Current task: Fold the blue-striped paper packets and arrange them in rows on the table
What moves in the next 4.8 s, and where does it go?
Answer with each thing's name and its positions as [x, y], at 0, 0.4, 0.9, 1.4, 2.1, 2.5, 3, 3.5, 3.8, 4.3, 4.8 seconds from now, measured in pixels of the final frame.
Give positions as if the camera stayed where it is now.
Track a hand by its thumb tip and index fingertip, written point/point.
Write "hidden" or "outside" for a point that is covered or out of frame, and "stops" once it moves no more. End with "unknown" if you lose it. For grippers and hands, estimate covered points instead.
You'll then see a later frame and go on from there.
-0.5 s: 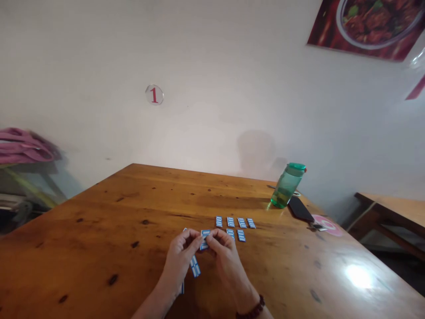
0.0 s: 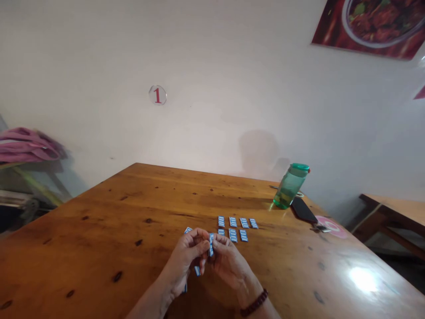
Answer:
left hand: [212, 242]/[207, 240] [213, 245]/[208, 242] [214, 249]/[209, 243] [212, 243]/[207, 235] [219, 249]/[213, 248] [216, 243]/[211, 247] [209, 239]/[207, 245] [214, 243]/[210, 246] [214, 243]/[210, 246] [211, 242]/[209, 246] [216, 244]/[211, 247]

